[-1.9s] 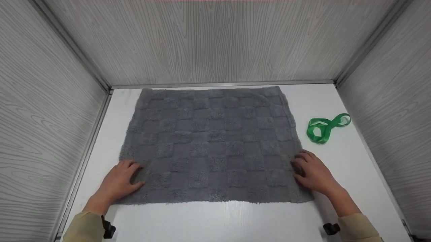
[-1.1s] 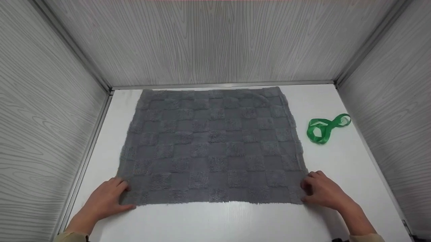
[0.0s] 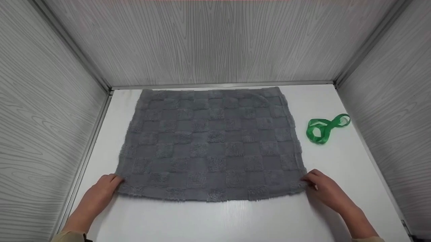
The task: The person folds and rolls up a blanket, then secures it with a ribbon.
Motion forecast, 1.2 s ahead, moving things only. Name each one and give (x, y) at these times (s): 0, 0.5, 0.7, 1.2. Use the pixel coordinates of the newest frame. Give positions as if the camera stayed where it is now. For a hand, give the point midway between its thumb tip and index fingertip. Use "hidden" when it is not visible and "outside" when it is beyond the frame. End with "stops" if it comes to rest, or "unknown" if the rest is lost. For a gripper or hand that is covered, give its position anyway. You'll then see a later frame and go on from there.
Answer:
gray checkered blanket: (211, 142) (212, 136) (212, 134) (213, 131)
left hand: (117, 179) (112, 170) (109, 165) (102, 154)
right hand: (302, 181) (307, 172) (310, 166) (319, 151)

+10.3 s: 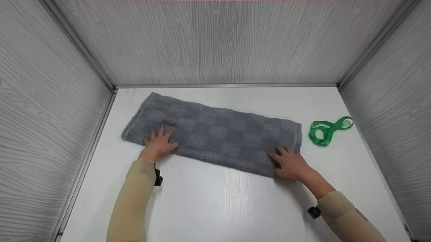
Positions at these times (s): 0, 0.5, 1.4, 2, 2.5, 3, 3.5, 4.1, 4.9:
left hand: (172, 132) (172, 129) (175, 133) (205, 149) (231, 161) (261, 184) (273, 186) (275, 180) (274, 178)
right hand: (269, 156) (266, 162) (271, 158) (285, 140) (287, 132) (288, 127) stops

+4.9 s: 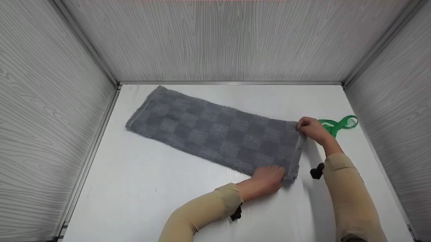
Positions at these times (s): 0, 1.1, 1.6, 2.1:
left hand: (277, 176) (256, 146) (246, 139) (255, 148)
right hand: (294, 124) (297, 123) (289, 114) (293, 112)

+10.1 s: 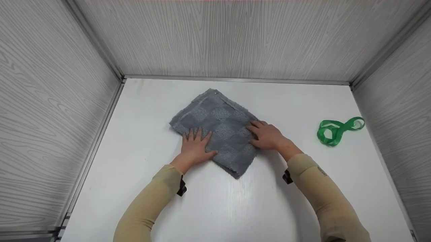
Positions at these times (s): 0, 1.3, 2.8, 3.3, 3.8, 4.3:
gray checkered blanket: hidden (232, 138) (240, 137) stops

